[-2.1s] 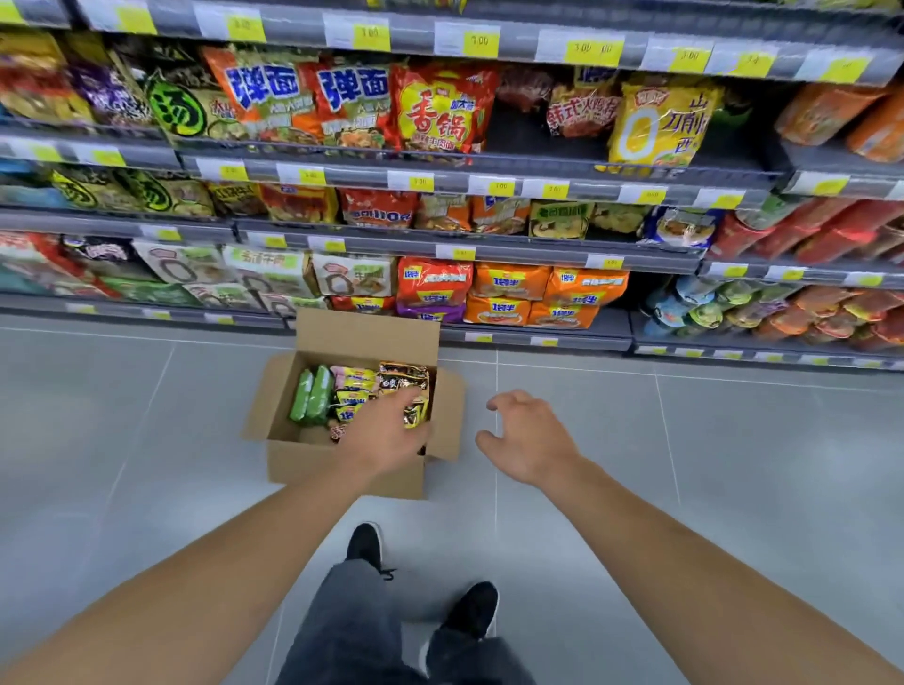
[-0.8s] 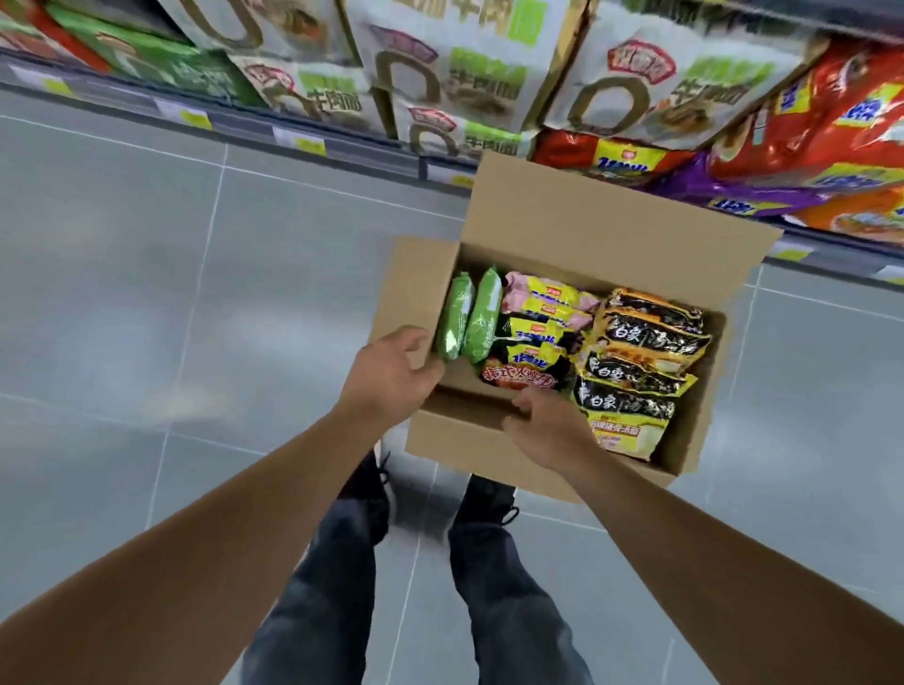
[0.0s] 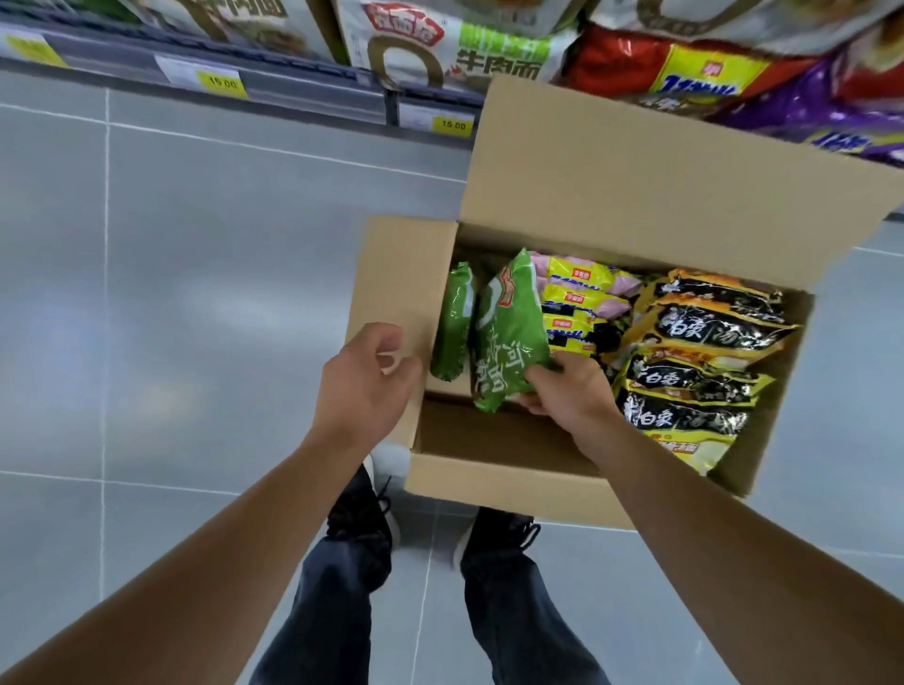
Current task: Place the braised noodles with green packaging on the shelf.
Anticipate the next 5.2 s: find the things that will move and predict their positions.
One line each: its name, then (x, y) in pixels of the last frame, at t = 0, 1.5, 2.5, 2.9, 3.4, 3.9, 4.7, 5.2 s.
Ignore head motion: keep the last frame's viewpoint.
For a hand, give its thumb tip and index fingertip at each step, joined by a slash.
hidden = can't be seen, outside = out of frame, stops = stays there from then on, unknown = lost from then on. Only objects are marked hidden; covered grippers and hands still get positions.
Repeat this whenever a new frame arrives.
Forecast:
green braised noodle packet: (508, 332) (343, 324) hidden hidden hidden hidden hidden hidden
green braised noodle packet: (453, 321) (473, 319) hidden hidden hidden hidden hidden hidden
left hand: (411, 356)/(401, 330) (324, 334)/(343, 335) unknown
right hand: (532, 370)/(523, 373) (455, 325)/(489, 328) unknown

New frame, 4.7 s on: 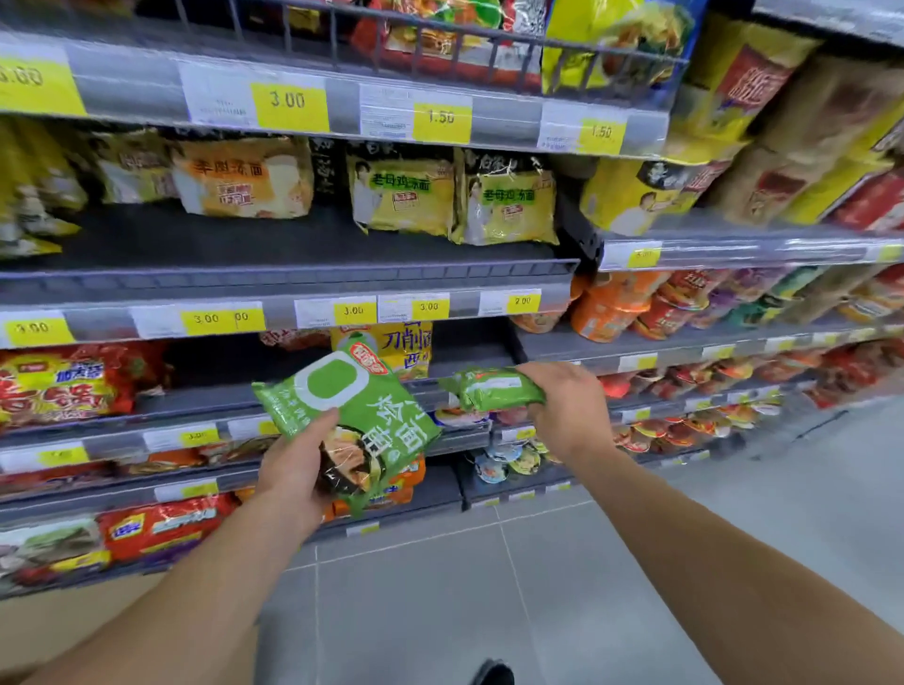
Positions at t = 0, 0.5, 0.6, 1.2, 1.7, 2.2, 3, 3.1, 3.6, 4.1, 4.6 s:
green braised noodle packet: (350, 419) (409, 410) (412, 406) (426, 402) (497, 352) (493, 332) (478, 335) stops
green braised noodle packet: (492, 388) (478, 356) (479, 350) (484, 334) hidden hidden hidden hidden hidden hidden hidden
left hand: (348, 411)/(342, 418) (407, 408)/(388, 416) (406, 407)/(390, 414) (425, 410)/(416, 408) (471, 378)/(456, 375) (478, 356)/(467, 331) (457, 358)/(450, 354) (459, 363)/(451, 355) (470, 367)/(451, 352) (468, 372)/(449, 362) (479, 382)/(463, 355)
right hand: (539, 413)/(518, 373) (516, 363)/(498, 334) (507, 354)/(499, 330) (496, 362)/(489, 356) (516, 368)/(516, 362) (510, 337)/(510, 326) (506, 338)/(510, 336) (505, 341)/(510, 337) (514, 353)/(519, 345) (514, 351)/(519, 347) (523, 365)/(523, 346)

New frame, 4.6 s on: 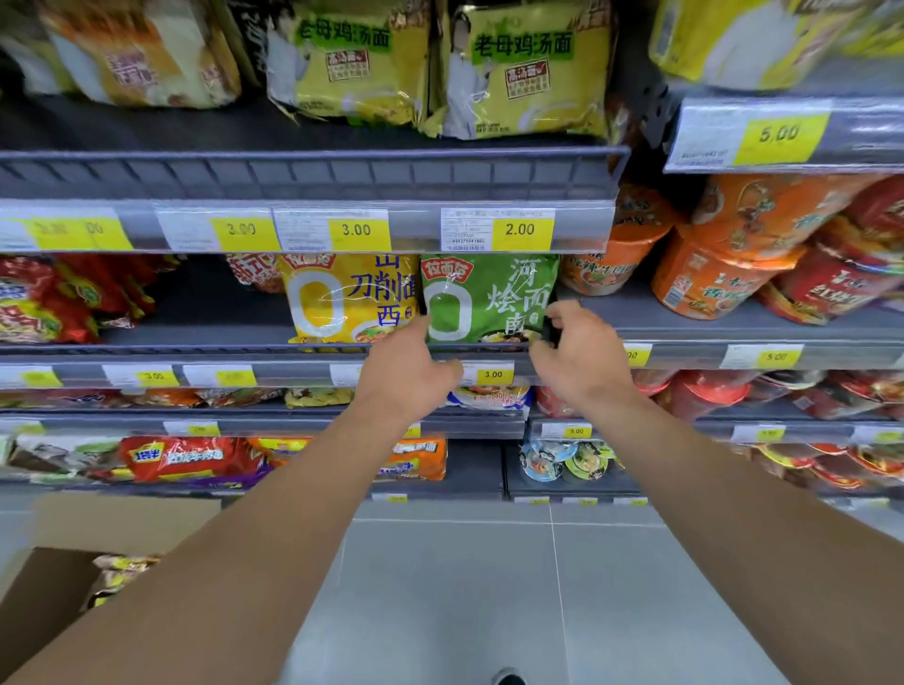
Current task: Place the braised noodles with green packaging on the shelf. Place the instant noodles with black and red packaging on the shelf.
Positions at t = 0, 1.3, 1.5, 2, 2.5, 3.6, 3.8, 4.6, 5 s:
black and red noodle packet: (105, 644) (105, 644) (105, 644) (105, 644) (105, 644) (109, 635) (108, 641) (67, 657) (60, 656)
black and red noodle packet: hidden (117, 604) (117, 604) (117, 604) (117, 604) (117, 604) (117, 604) (117, 604) (105, 647)
left hand: (456, 358)/(444, 316) outside outside outside outside (44, 644)/(60, 628) (47, 642)/(61, 628) (4, 656)/(18, 638) (16, 655)/(1, 659)
right hand: (541, 340)/(550, 313) outside outside outside outside (74, 645)/(85, 627) (83, 640)/(96, 612) (36, 632)/(52, 616) (116, 632)/(133, 606)

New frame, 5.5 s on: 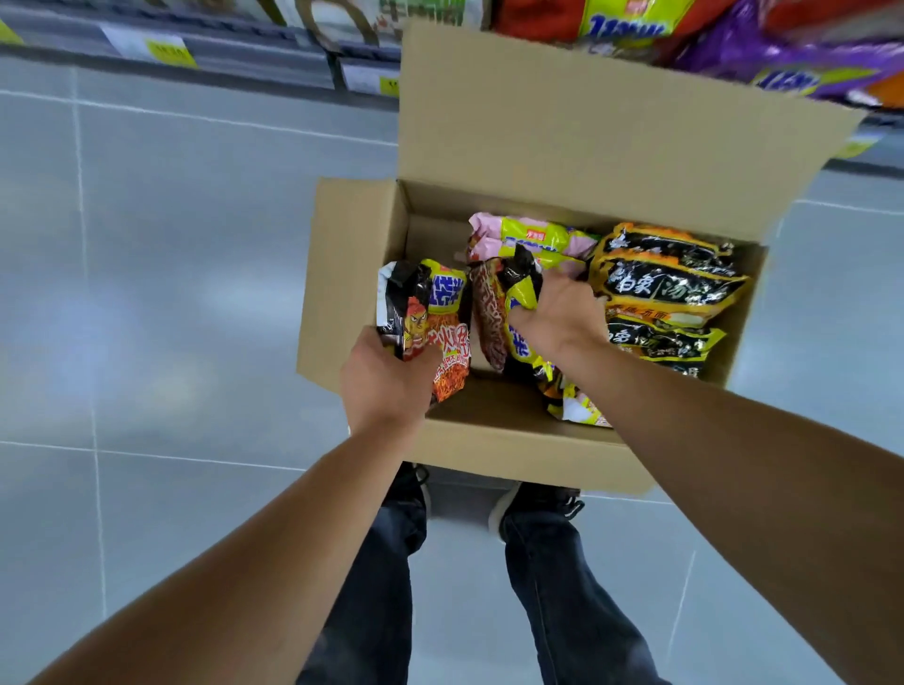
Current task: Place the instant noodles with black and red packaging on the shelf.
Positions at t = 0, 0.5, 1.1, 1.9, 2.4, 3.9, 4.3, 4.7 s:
black and red noodle packet: (425, 328) (438, 276) hidden hidden hidden hidden hidden hidden
black and red noodle packet: (511, 314) outside hidden hidden hidden hidden hidden hidden
right hand: (517, 304)/(549, 282) outside unknown

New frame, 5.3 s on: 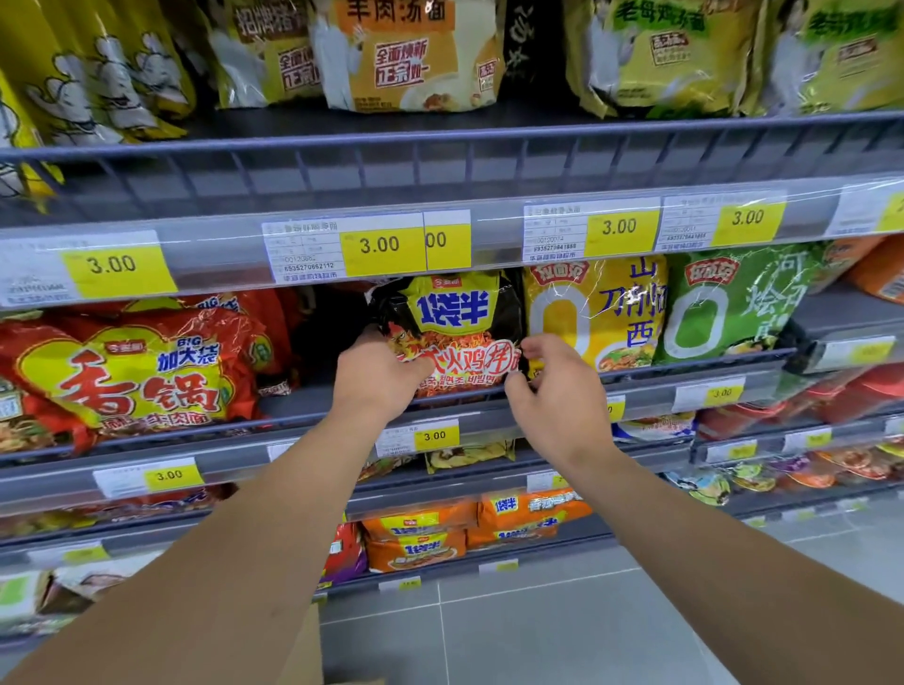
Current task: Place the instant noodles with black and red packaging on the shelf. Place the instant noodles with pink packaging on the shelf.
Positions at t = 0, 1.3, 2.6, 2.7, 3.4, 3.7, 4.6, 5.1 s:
black and red noodle packet: (448, 333) (476, 326) hidden hidden hidden hidden hidden hidden
left hand: (431, 353)/(392, 354) (457, 320)/(437, 317) outside outside outside outside outside outside
right hand: (512, 363)/(523, 335) (540, 351)/(563, 334) outside outside outside outside outside outside

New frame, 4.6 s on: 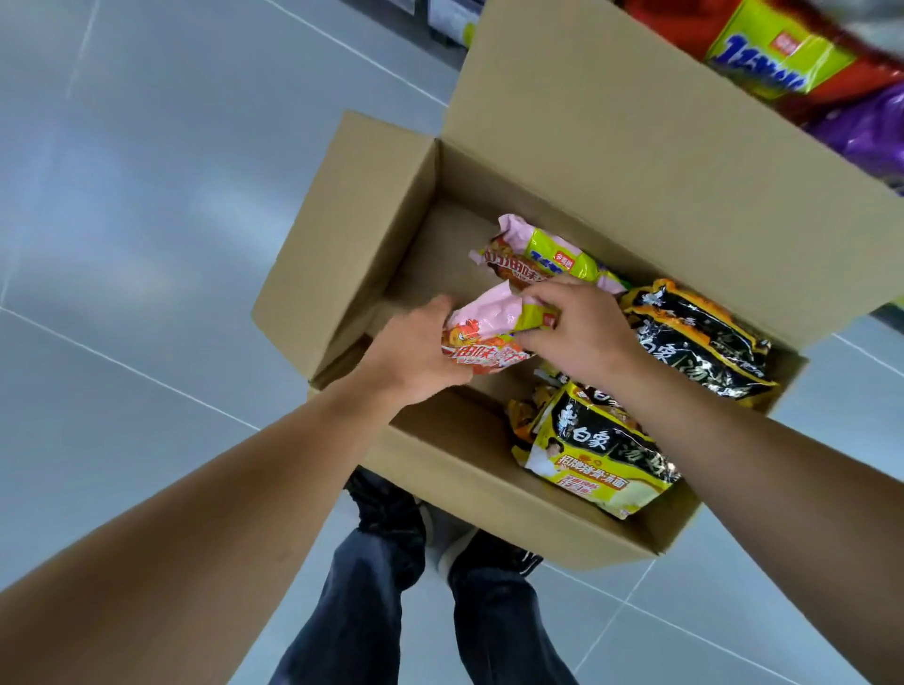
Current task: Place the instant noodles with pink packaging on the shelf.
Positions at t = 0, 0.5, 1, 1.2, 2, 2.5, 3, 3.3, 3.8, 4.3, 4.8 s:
pink noodle packet: (492, 329) (439, 329) (416, 325) (389, 331) hidden hidden hidden hidden hidden hidden hidden
pink noodle packet: (548, 258) (528, 275) (514, 264) (560, 250) hidden hidden hidden hidden hidden hidden hidden
left hand: (468, 367)/(459, 321) (438, 340)/(421, 341) (417, 335)/(404, 336) (390, 360)/(368, 362) unknown
right hand: (520, 337)/(517, 308) (543, 312)/(548, 254) (527, 277)/(556, 247) (607, 268)/(656, 228) unknown

